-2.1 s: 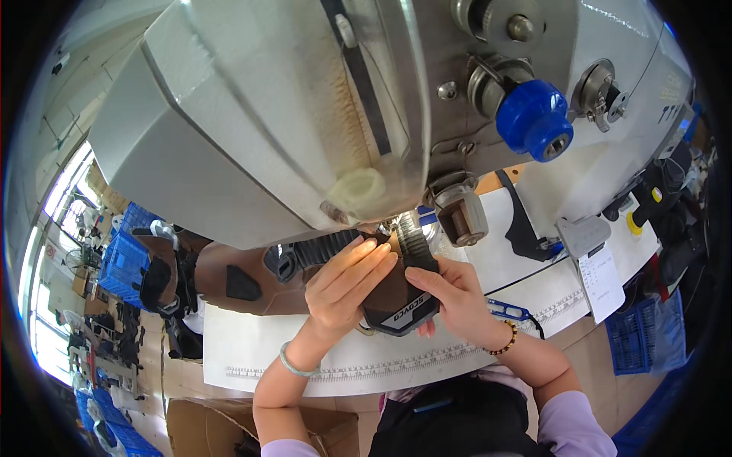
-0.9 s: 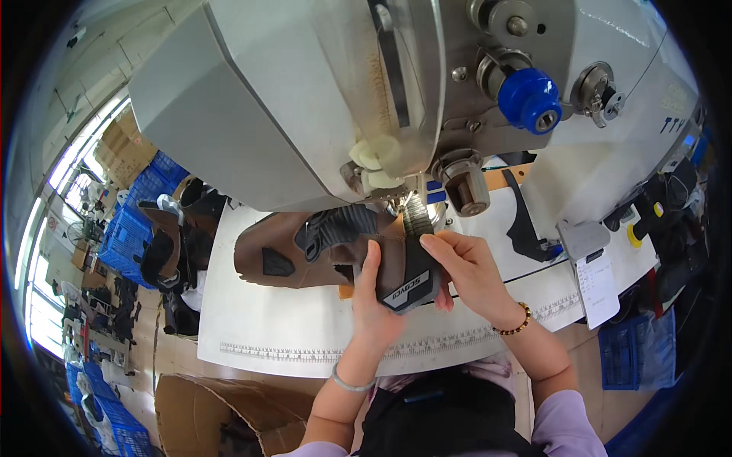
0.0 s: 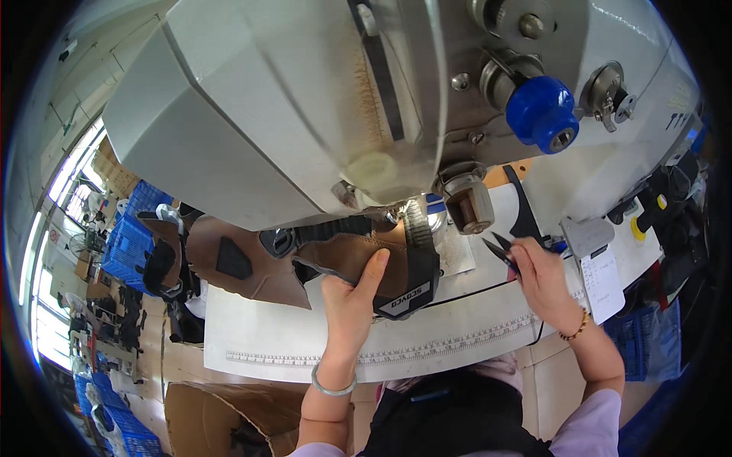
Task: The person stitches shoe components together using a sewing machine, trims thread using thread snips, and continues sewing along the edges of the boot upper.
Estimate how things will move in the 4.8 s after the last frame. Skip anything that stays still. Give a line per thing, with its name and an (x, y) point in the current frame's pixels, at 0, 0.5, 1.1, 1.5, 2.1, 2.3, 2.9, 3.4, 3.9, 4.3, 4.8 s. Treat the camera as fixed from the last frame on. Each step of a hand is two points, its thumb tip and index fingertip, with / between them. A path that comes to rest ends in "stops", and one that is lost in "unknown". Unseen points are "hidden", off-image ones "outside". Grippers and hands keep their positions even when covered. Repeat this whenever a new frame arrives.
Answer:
brown and black boot upper: (315, 260) (316, 260) (312, 264) (310, 266) (310, 255) (306, 258) (310, 254) (304, 266) (308, 258) (307, 258) (320, 245)
left hand: (383, 254)/(384, 251) (383, 256)/(385, 252) (390, 256)/(390, 255) (393, 252)/(392, 251) (389, 246)/(388, 241) (385, 242)/(388, 240) (395, 251)/(397, 244) (401, 251)/(400, 245) (401, 244)/(401, 234) (390, 245)/(393, 239) (391, 231)/(395, 240)
right hand: (508, 265)/(507, 260) (454, 261)/(453, 235) (453, 250)/(458, 237) (449, 249)/(457, 227) (445, 246)/(457, 229) (444, 243)/(456, 227) (452, 243)/(456, 226) (455, 242)/(459, 223) (423, 169)/(430, 185) (402, 185)/(398, 177) (431, 178)/(431, 166)

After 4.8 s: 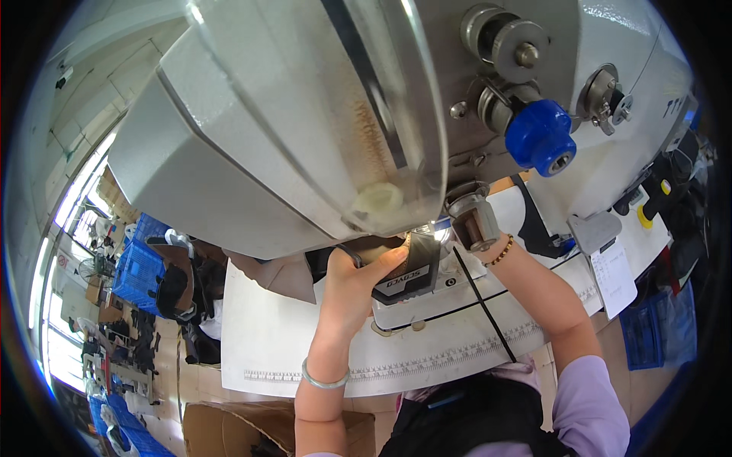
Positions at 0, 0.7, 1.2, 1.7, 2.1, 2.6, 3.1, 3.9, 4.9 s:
brown and black boot upper: (332, 265) (380, 257) (381, 253) (376, 252) (377, 244) (376, 242) stops
blue-handled thread snips on a black cord: hidden hidden hidden hidden (461, 255) (442, 262) (436, 263) (432, 258) (434, 256)
left hand: (400, 247)/(405, 255) (392, 250)/(389, 240) (390, 247)/(390, 238) (389, 247)/(391, 238) (381, 281)/(381, 257) unknown
right hand: (436, 191)/(435, 178) (463, 193)/(465, 217) (464, 189)/(466, 212) (466, 190)/(467, 211) (461, 274)/(465, 241) (456, 279)/(449, 245) (444, 280)/(439, 250) stops

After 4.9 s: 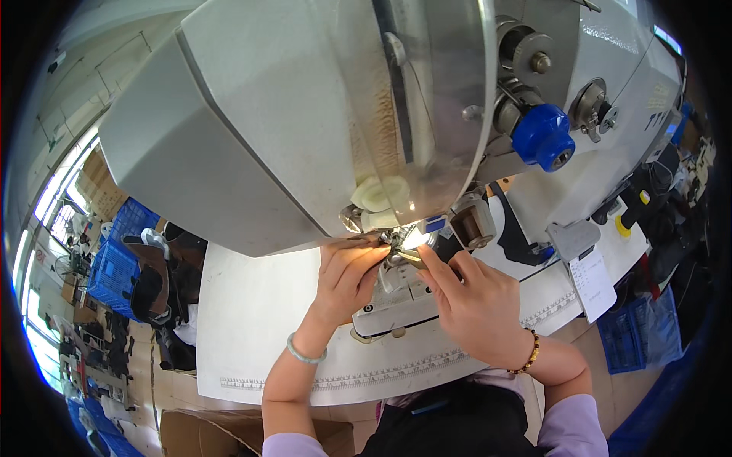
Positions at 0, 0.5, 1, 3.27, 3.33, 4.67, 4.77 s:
right hand: (429, 280)/(427, 251) (424, 281)/(419, 246) (425, 280)/(424, 252) (683, 90)/(675, 87) (682, 84)/(674, 82) unknown

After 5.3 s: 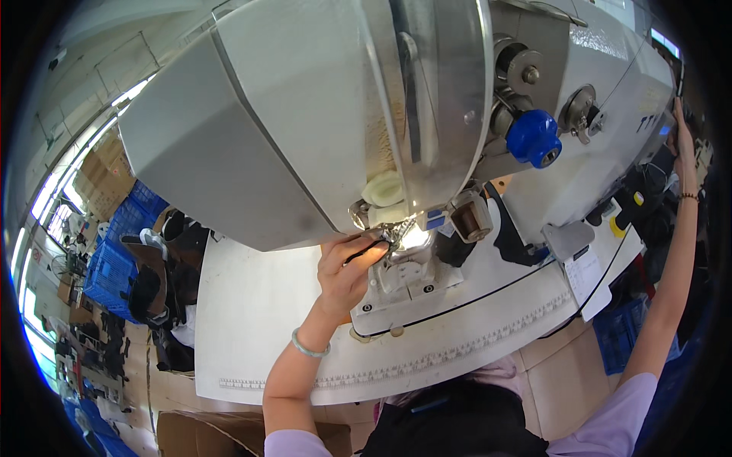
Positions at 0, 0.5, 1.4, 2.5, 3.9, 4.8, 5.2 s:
brown and black boot upper: (364, 243) (371, 244) (369, 235) (366, 242) (366, 243) (289, 293) (284, 286)
blue-handled thread snips on a black cord: hidden (439, 272) (414, 255) (407, 260) (406, 258) (418, 258) (415, 258)
left hand: (371, 254)/(385, 245) (366, 259)/(384, 245) (367, 261)/(381, 245) (364, 254)/(380, 245) (361, 253)/(375, 242) (367, 279)/(383, 254) (366, 283)/(383, 254)
right hand: (681, 111)/(673, 104) (449, 297)/(456, 264) (415, 277)/(421, 245) (418, 281)/(418, 250) (411, 273)/(415, 251) (423, 273)/(424, 247) (421, 276)/(418, 248)

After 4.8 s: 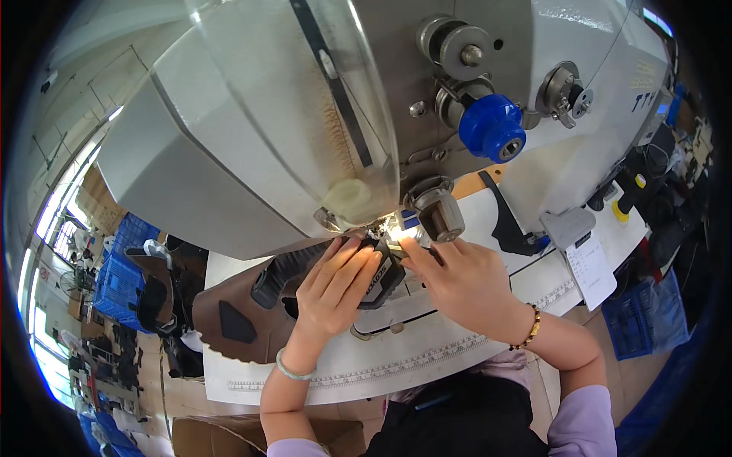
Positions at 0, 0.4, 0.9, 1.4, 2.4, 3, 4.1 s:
brown and black boot upper: (284, 295) (278, 288) (273, 284) (273, 284) (274, 289) (281, 286) (271, 286)
blue-handled thread snips on a black cord: (409, 255) (407, 254) (400, 256) (401, 255) (426, 241) (415, 305) (411, 301)
left hand: (360, 277)/(374, 252) (359, 281)/(373, 252) (361, 279)/(373, 253) (361, 277)/(374, 251) (356, 281)/(376, 252) (354, 274)/(369, 251) (341, 271)/(364, 251)
right hand: (415, 269)/(414, 243) (414, 272)/(409, 244) (411, 275)/(410, 245) (419, 277)/(414, 243) (436, 259)/(435, 237) (409, 273)/(391, 264) (412, 277)/(392, 264)

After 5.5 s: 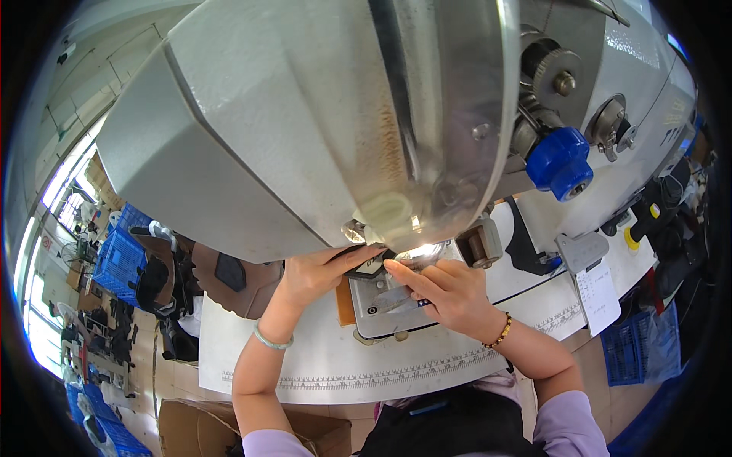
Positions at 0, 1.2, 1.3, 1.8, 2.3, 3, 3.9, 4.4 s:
brown and black boot upper: (265, 276) (275, 295) (273, 296) (275, 291) (292, 301) (325, 359) (322, 353) (315, 345)
blue-handled thread snips on a black cord: (409, 297) (421, 302) (420, 304) (413, 307) (496, 306) (516, 301) stops
left hand: (345, 256)/(375, 245) (354, 273)/(376, 250) (352, 272)/(375, 250) (348, 264)/(374, 246) (307, 283)/(312, 234) (381, 270)/(368, 241) unknown
right hand: (421, 291)/(393, 264) (422, 289)/(394, 263) (421, 291)/(393, 265) (416, 294)/(391, 263) (495, 316)/(498, 292) (411, 298)/(399, 287) (418, 295)/(401, 281) (416, 285)/(402, 274)

